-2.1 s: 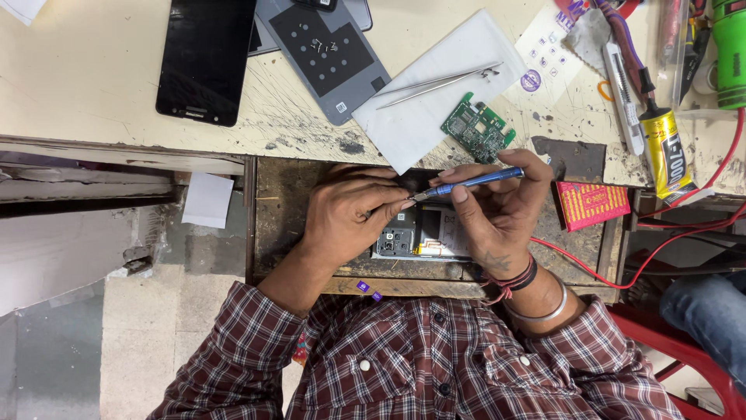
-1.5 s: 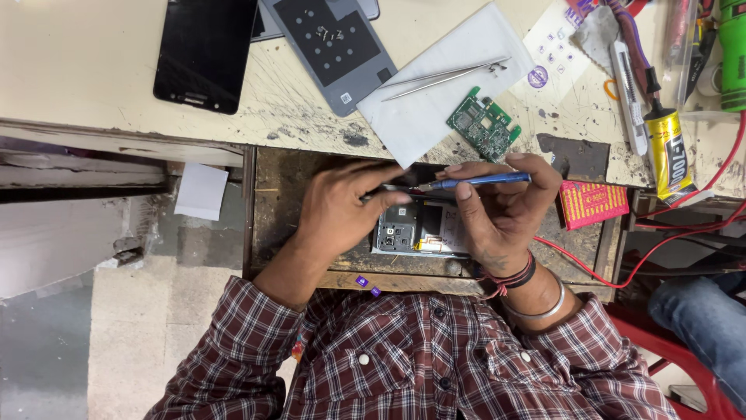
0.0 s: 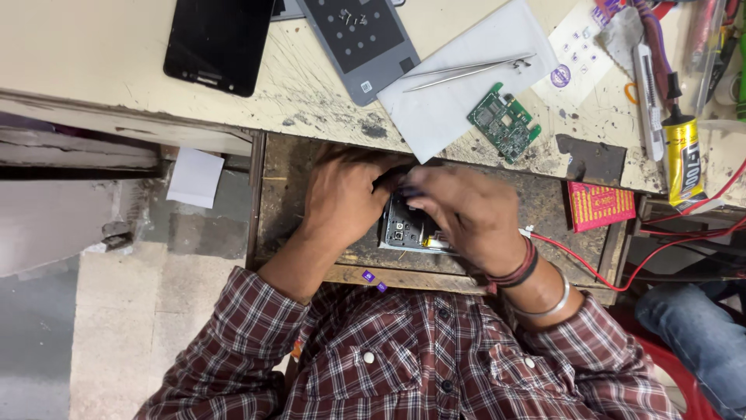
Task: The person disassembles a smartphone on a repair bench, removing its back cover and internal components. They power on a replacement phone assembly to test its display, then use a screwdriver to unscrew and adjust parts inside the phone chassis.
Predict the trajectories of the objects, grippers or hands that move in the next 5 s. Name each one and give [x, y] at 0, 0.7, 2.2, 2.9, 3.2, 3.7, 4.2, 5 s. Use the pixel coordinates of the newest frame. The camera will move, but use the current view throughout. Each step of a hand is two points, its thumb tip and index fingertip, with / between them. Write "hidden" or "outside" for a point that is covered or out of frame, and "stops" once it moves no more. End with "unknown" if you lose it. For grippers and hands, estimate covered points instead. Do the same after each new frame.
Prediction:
blue precision screwdriver: [410, 191] [414, 187] [466, 174] [475, 174] [470, 177] [479, 179] [461, 208] [409, 223]
left hand: [391, 181]/[401, 159] [386, 182]/[398, 157] [415, 197]/[409, 175] [407, 190]/[402, 177] [408, 191]/[402, 177] [412, 196]/[407, 163] [410, 198]/[410, 170] [413, 189]/[419, 176]
right hand: [411, 200]/[413, 177] [408, 197]/[414, 168] [451, 181]/[501, 143] [459, 180]/[511, 146] [454, 184]/[504, 150] [462, 185]/[514, 159] [443, 216]/[486, 175] [412, 241]/[410, 223]

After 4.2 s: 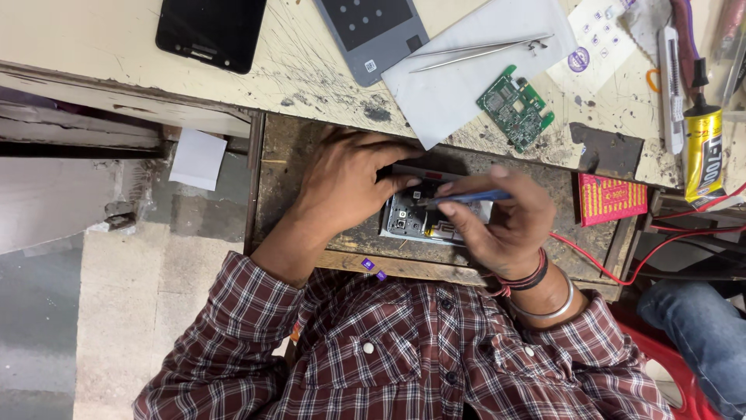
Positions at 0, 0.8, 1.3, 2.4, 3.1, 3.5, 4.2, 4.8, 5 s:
blue precision screwdriver: [466, 197] [412, 211] [411, 205] hidden [481, 167] [479, 163] [490, 162] stops
right hand: [447, 205]/[494, 164] [414, 230]/[413, 211] [421, 221]/[409, 201] [415, 220]/[407, 199] [458, 179]/[500, 134] [464, 170]/[513, 130] [476, 165]/[531, 136] [473, 168]/[527, 140] [472, 170]/[525, 143]

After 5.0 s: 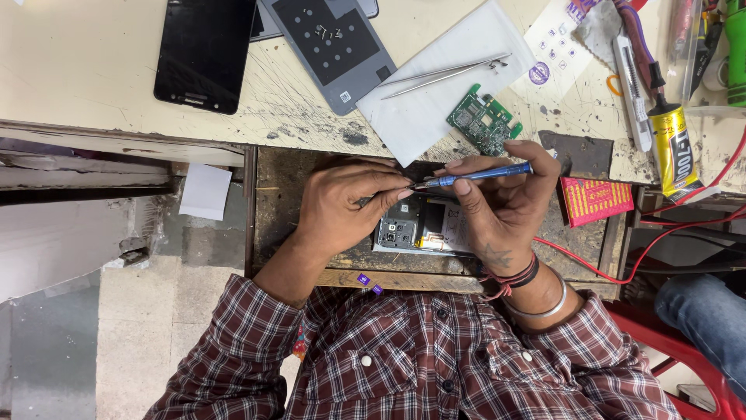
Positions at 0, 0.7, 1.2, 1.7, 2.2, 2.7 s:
blue precision screwdriver: [473, 176] [462, 207] [432, 224] [417, 223] [414, 220] [436, 218]
left hand: [407, 192]/[404, 180] [413, 199]/[412, 171] [414, 197]/[417, 173] stops
right hand: [460, 182]/[507, 152] [450, 217]/[485, 171] [427, 238]/[428, 211] [426, 237]/[412, 215] [418, 238]/[408, 213] [423, 228]/[414, 215]

